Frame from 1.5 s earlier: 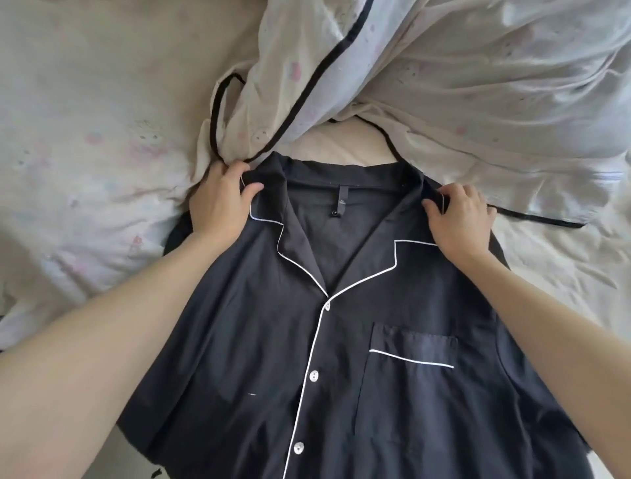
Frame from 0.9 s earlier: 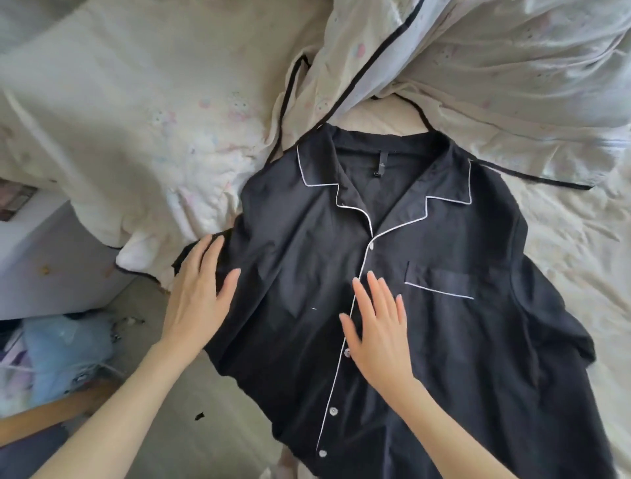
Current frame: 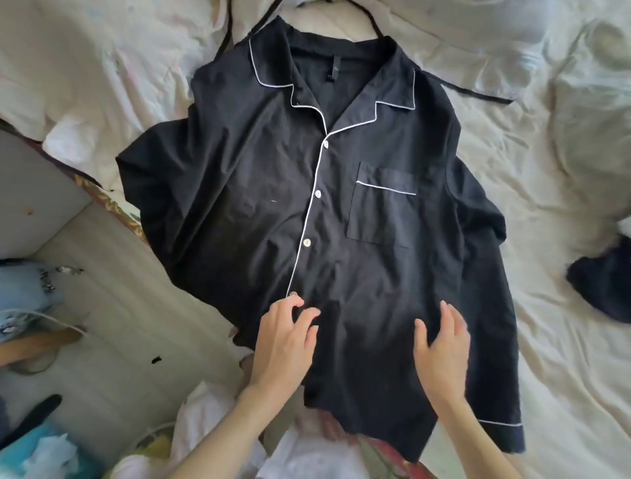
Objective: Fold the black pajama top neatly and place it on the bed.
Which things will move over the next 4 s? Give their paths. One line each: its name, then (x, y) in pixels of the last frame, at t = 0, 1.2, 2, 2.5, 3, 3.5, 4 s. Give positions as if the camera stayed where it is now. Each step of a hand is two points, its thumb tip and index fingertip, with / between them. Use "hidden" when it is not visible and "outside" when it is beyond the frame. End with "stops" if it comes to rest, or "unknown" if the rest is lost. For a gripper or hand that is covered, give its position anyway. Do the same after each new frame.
black pajama top with white piping: (335, 232) (311, 222) (317, 243) (331, 251) (321, 248) (326, 242) (324, 247)
left hand: (312, 335)/(316, 318) (442, 430)/(446, 423) (410, 328)/(415, 284) (413, 296)/(411, 288) (414, 269)/(390, 248) (414, 274)/(415, 266) (317, 231)/(324, 220)
right hand: (418, 324)/(440, 307) (479, 349)/(478, 356) (514, 307)/(510, 319) outside (495, 291)/(504, 275) (497, 271)/(496, 271) (451, 268)/(443, 267)

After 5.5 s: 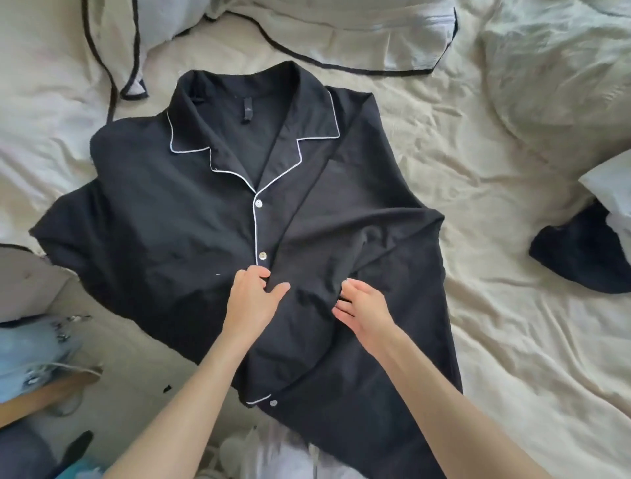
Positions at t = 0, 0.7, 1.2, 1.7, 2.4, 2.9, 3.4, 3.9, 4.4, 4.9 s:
black pajama top with white piping: (281, 257) (261, 275) (248, 281) (251, 282) (268, 275) (209, 281) (259, 268) (258, 272) (139, 300) (223, 284)
left hand: (287, 282)/(269, 272) (243, 312)/(247, 331) (216, 353)/(216, 371) (183, 361)/(181, 367) (62, 255)/(50, 235) (68, 291)/(53, 297) (110, 308)/(109, 305) (98, 305)/(100, 301) outside (103, 283)/(94, 247)
right hand: (340, 287)/(332, 284) (315, 307)/(314, 314) (281, 361)/(275, 349) (276, 374)/(261, 376) (189, 280)/(194, 237) (196, 281)/(204, 238) (205, 277)/(207, 237) (204, 284)/(205, 238) (197, 277)/(202, 236) (245, 289)/(255, 254)

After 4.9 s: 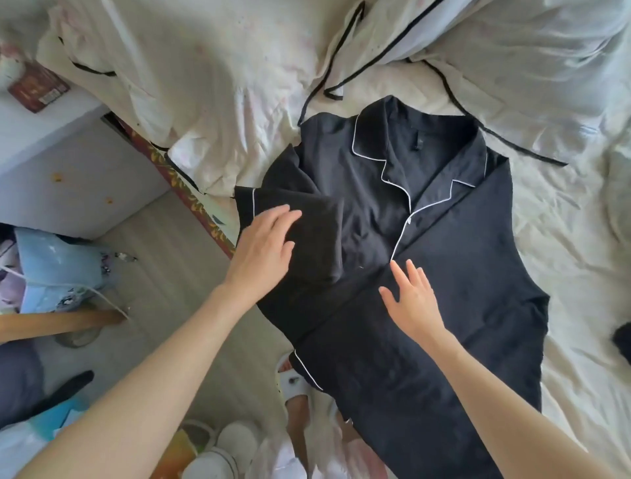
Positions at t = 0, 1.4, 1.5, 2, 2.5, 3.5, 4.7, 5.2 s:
black pajama top with white piping: (404, 277) (403, 271) (403, 273) (400, 271) (409, 263) (402, 272) (410, 284) (420, 288)
left hand: (291, 239)/(296, 206) (249, 165)/(251, 178) (251, 179)/(250, 189) (258, 200)/(252, 187) (244, 119)/(240, 121) (274, 237)/(265, 236) (355, 308)/(338, 297) (376, 303)/(365, 279)
right hand: (384, 286)/(395, 259) (377, 294)/(389, 263) (376, 294)/(388, 263) (375, 295)/(389, 263) (375, 294)/(388, 263) (378, 317)/(393, 284) (443, 370)/(448, 336) (457, 370)/(463, 337)

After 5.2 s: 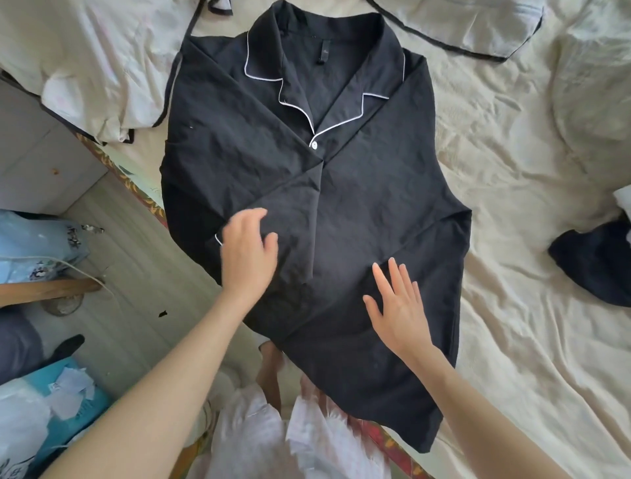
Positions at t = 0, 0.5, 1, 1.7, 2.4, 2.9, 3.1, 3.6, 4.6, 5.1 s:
black pajama top with white piping: (320, 212) (319, 214) (319, 212) (319, 220) (287, 180) (269, 161) (285, 174) (309, 204) (304, 224) (300, 239)
left hand: (271, 232)/(260, 209) (288, 232)/(282, 225) (314, 279)/(321, 246) (305, 281)/(319, 266) (182, 159)/(188, 154) (167, 164)/(170, 168) (176, 178)/(176, 181) (188, 232)/(184, 226) (170, 348)/(172, 349) (149, 373)/(153, 377)
right hand: (368, 292)/(377, 260) (391, 277)/(391, 263) (415, 269)/(411, 283) (431, 284)/(448, 281) (192, 43)/(215, 54) (207, 36)/(217, 39) (208, 114)/(212, 90) (286, 266)/(289, 231) (331, 331)/(347, 298) (417, 402)/(438, 386)

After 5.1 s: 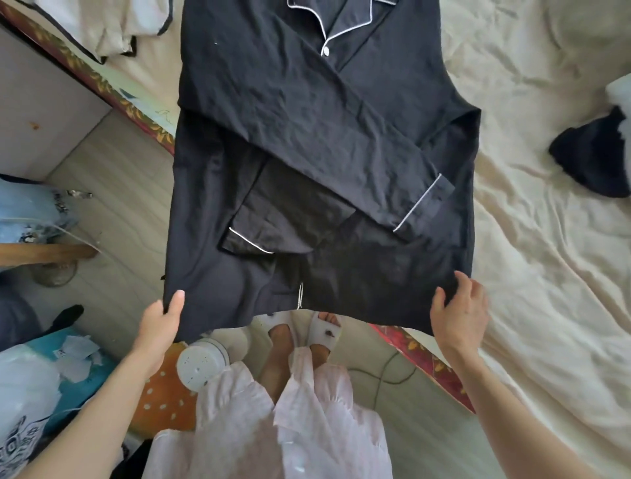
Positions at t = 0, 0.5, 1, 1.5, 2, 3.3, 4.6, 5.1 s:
black pajama top with white piping: (320, 143) (323, 147) (336, 171) (347, 160) (334, 64) (328, 81) (326, 32) (332, 44)
left hand: (178, 289)/(179, 300) (192, 317)/(188, 312) (107, 339)/(120, 344) (125, 269)/(130, 259) (96, 12)/(92, 5) outside outside (298, 15)/outside
right hand: (441, 290)/(459, 275) (446, 315)/(447, 317) (522, 329)/(524, 337) (558, 269)/(546, 258) (542, 44)/(547, 37) (375, 7)/(381, 12) outside outside

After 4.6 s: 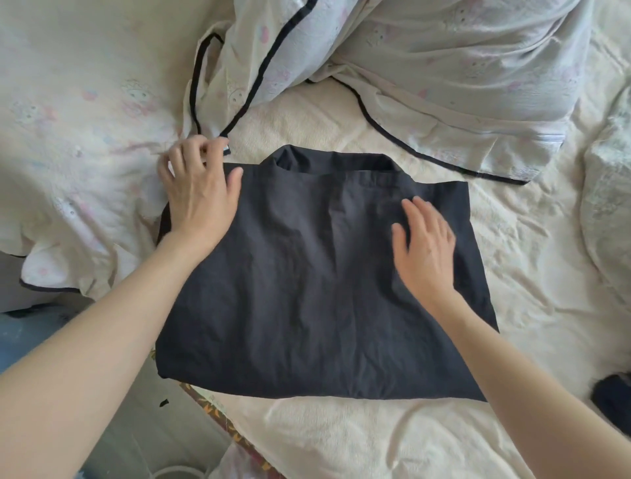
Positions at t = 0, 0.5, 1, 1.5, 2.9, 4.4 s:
black pajama top with white piping: (325, 277) (334, 278) (330, 280) (330, 280) (345, 348) (407, 280)
left hand: (234, 168)/(217, 146) (296, 259)/(286, 220) (294, 258)/(285, 219) (231, 350)/(228, 313) (195, 384)/(192, 372) (357, 390)/(413, 357)
right hand: (397, 227)/(406, 203) (483, 214)/(483, 220) (408, 263)/(425, 231) (343, 348)/(351, 311) (351, 399)/(354, 360) (517, 387)/(524, 394)

